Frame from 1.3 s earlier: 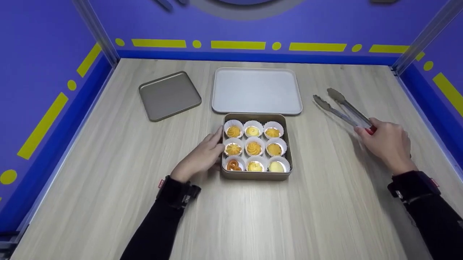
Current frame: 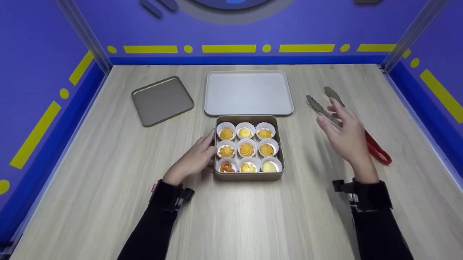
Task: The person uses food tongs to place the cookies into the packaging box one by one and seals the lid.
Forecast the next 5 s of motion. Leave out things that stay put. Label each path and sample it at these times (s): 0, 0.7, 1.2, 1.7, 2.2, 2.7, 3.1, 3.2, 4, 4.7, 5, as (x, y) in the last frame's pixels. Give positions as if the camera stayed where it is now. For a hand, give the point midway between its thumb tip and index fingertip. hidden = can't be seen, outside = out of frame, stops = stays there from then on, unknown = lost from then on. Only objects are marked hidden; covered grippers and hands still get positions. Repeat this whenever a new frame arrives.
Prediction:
square metal tin lid: (163, 101) (163, 101) (163, 101) (161, 104) (164, 92) (212, 76) (242, 83) (247, 85) (254, 133) (249, 138) (249, 139)
left hand: (219, 139) (156, 113) (137, 123) (141, 128) (149, 111) (192, 104) (217, 111) (220, 111) (224, 118) (224, 122) (225, 123)
right hand: (326, 111) (308, 124) (299, 132) (296, 134) (296, 135) (294, 126) (280, 115) (278, 120) (281, 113) (276, 115) (276, 117)

